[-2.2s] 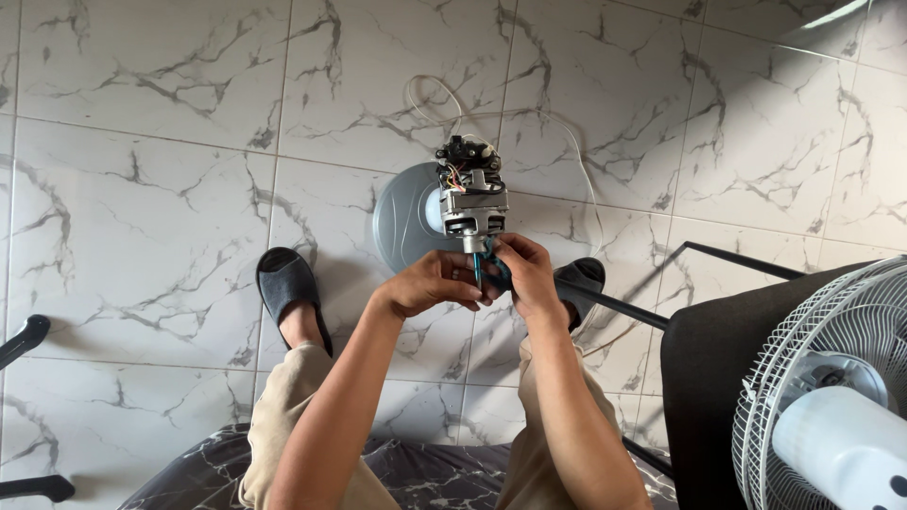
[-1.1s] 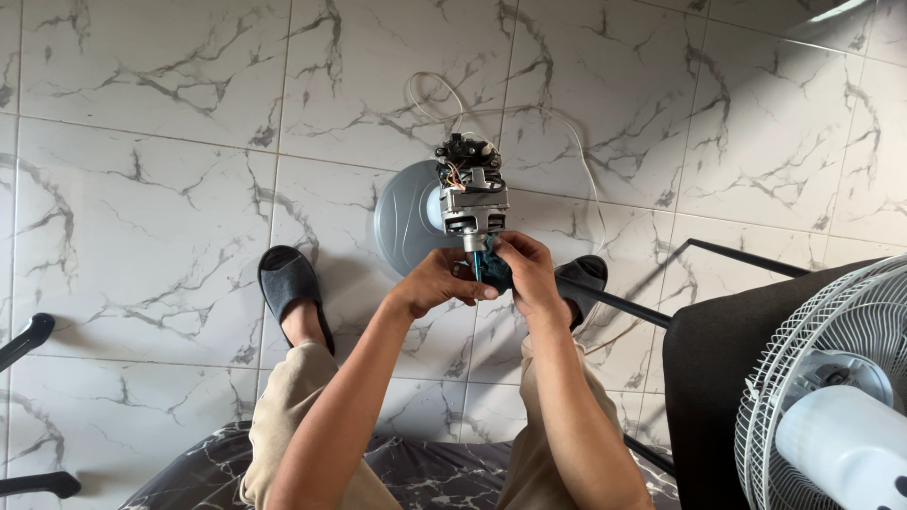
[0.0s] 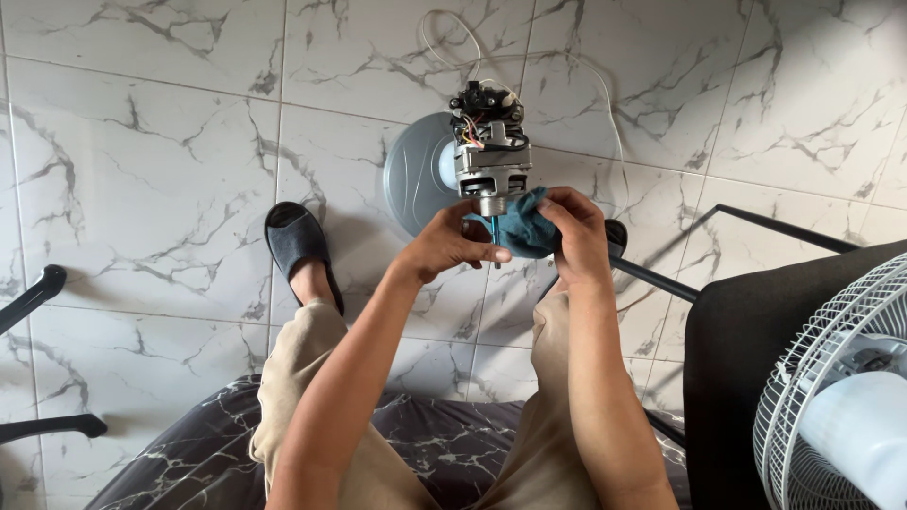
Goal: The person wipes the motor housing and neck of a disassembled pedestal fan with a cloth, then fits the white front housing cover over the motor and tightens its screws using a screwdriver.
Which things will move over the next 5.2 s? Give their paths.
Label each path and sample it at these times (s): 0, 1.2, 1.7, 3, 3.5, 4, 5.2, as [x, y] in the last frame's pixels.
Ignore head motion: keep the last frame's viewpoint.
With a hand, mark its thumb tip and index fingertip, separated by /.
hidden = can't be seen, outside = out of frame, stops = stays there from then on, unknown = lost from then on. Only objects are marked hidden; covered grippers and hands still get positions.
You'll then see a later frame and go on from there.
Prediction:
teal cleaning cloth: [524, 227] [501, 224] [515, 230] [510, 226] [536, 214] [540, 210] [516, 216]
left hand: [504, 258]/[499, 214] [506, 256]/[515, 255] [506, 254]/[514, 257] [511, 258]/[515, 263] [511, 261]/[503, 263] [494, 253]/[508, 251] [505, 251]/[509, 256]
right hand: [544, 206]/[541, 201] [521, 202]/[508, 196] [540, 204]/[527, 208] [534, 201]/[523, 210] [573, 195]/[567, 200] [578, 199]/[561, 205] [536, 218]/[522, 197]

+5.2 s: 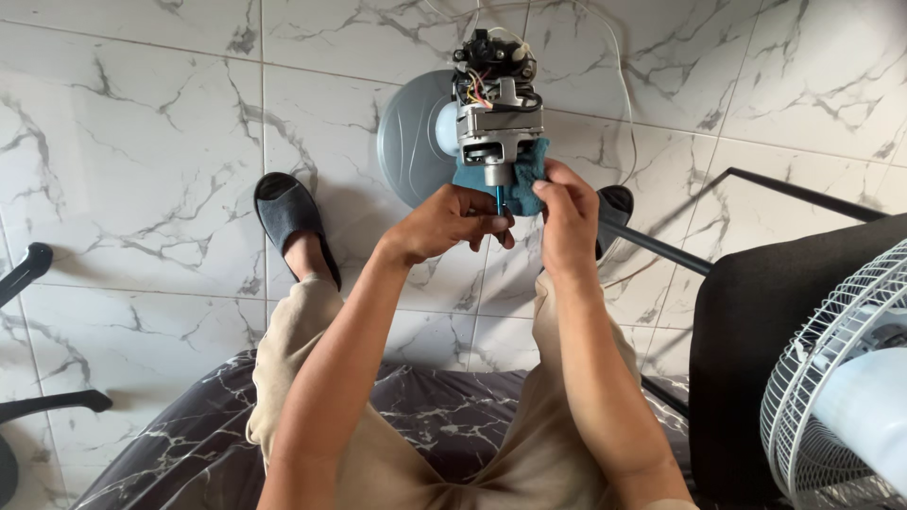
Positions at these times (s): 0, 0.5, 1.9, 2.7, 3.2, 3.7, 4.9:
teal cleaning cloth: [519, 184] [547, 176] [521, 192] [523, 195] [523, 196] [524, 194] [509, 230]
left hand: [507, 222]/[512, 227] [509, 225]/[501, 228] [515, 230]/[507, 234] [497, 232]/[504, 234] [501, 234]/[507, 235] [504, 233]/[502, 234] [486, 259]/[488, 224]
right hand: [540, 187]/[526, 164] [582, 173]/[577, 148] [539, 184]/[525, 172] [543, 184]/[525, 170] [544, 184]/[527, 172] [543, 186]/[529, 164] [530, 236]/[515, 232]

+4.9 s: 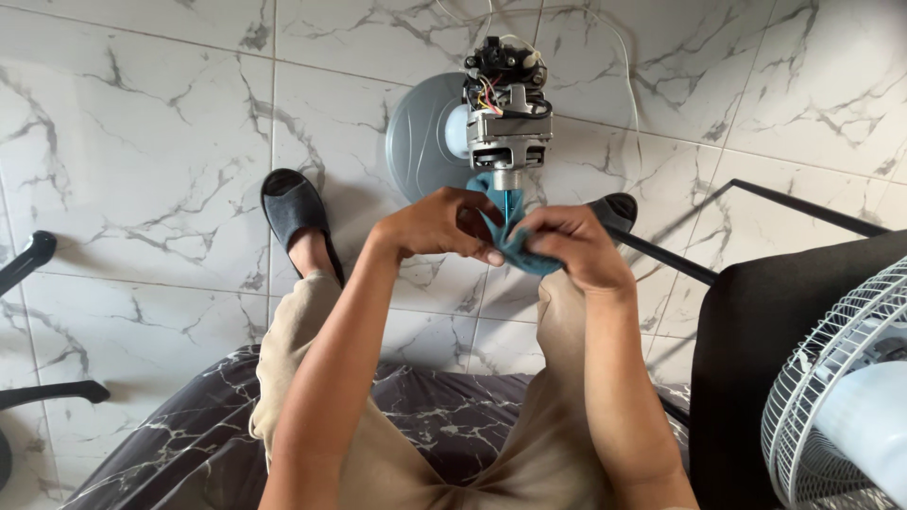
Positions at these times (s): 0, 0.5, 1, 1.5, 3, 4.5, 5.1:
teal cleaning cloth: [517, 234] [502, 239] [491, 228] [488, 231] [576, 208] [531, 202] [548, 216]
left hand: [494, 262]/[495, 227] [472, 227]/[472, 216] [487, 165]/[470, 142] [487, 163]/[476, 148] [506, 194]/[507, 194] [511, 185]/[511, 194] [515, 180]/[514, 192]
right hand: [537, 240]/[523, 236] [525, 221]/[521, 228] [507, 205]/[491, 203] [501, 205]/[492, 212] [599, 194]/[583, 188] [552, 161]/[529, 160] [567, 204]/[559, 195]

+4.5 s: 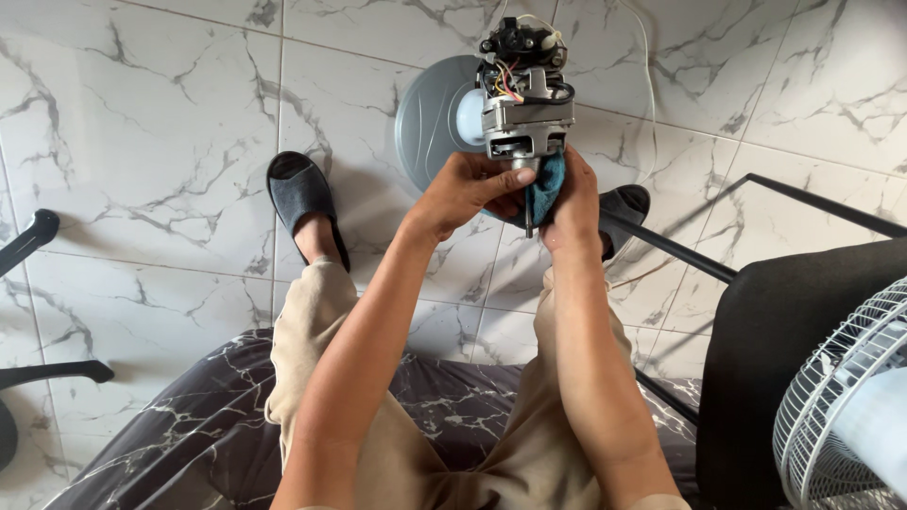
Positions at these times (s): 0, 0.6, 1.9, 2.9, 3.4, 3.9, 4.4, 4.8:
teal cleaning cloth: [544, 191] [563, 206] [535, 204] [549, 157] [540, 172] [540, 175] stops
left hand: [526, 173]/[524, 183] [531, 169]/[528, 181] [536, 202]/[529, 206] [529, 202]/[521, 213] [518, 203]/[538, 208] [521, 205]/[529, 213] [523, 208]/[527, 213] [530, 207]/[529, 213]
right hand: [567, 149]/[543, 148] [583, 195]/[575, 185] [554, 162]/[555, 175] [575, 147]/[560, 128] [575, 150]/[557, 140] [573, 147]/[549, 137] [575, 146]/[550, 134] [584, 158]/[562, 158]

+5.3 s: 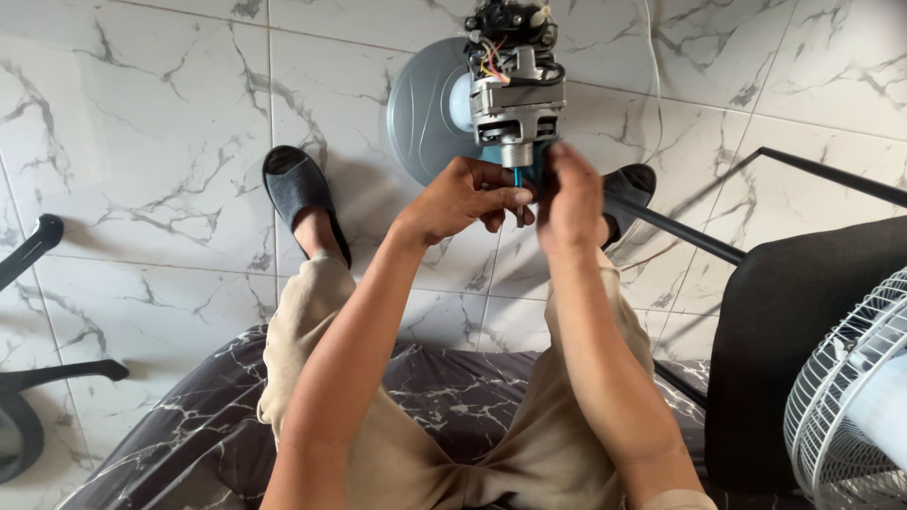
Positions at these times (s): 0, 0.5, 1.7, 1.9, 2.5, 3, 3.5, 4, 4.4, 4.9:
teal cleaning cloth: [539, 167] [495, 179] [472, 89] [464, 99] [458, 104] [457, 106] [470, 99] [469, 96] [463, 99] [460, 102]
left hand: [527, 194]/[526, 202] [497, 210]/[487, 155] [467, 97]/[482, 110] [465, 90]/[483, 97] [459, 116]/[475, 111] [459, 114]/[474, 117] [470, 107]/[481, 108] [470, 108]/[488, 111] [464, 113]/[481, 116] [462, 114]/[479, 119]
right hand: [569, 146]/[554, 152] [549, 155]/[531, 153] [535, 165]/[509, 157] [537, 162]/[511, 158] [522, 206]/[505, 215] [519, 211]/[521, 214] [520, 205]/[525, 206] [518, 204]/[532, 202] [521, 206]/[509, 215] [523, 202]/[525, 206]

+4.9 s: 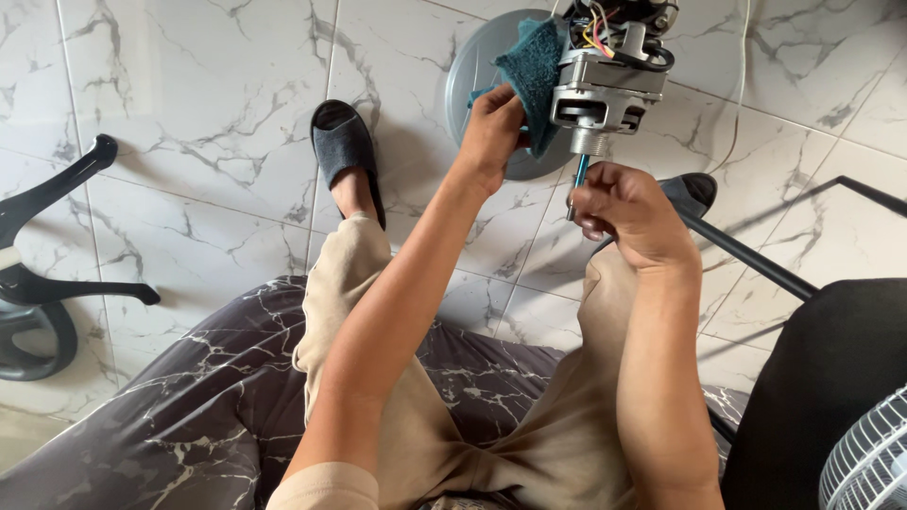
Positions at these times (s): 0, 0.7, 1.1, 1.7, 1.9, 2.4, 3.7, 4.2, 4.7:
teal cleaning cloth: [530, 78] [534, 79] [512, 153] [560, 325] [569, 325] [599, 328] [602, 241] [596, 240] [530, 243]
white plastic motor housing cover: outside outside outside outside outside outside [368, 14] outside outside
left hand: [530, 91]/[546, 99] [532, 88]/[551, 90] [505, 163]/[509, 152] [486, 269]/[490, 285] [484, 281]/[485, 266] outside outside outside outside
right hand: [580, 194]/[581, 199] [571, 202]/[594, 209] [540, 231]/[559, 157] [622, 279]/[606, 275] [600, 296]/[590, 287] [639, 300]/[625, 296] [617, 188]/[603, 187] [594, 200]/[578, 183] [513, 201]/[503, 175]

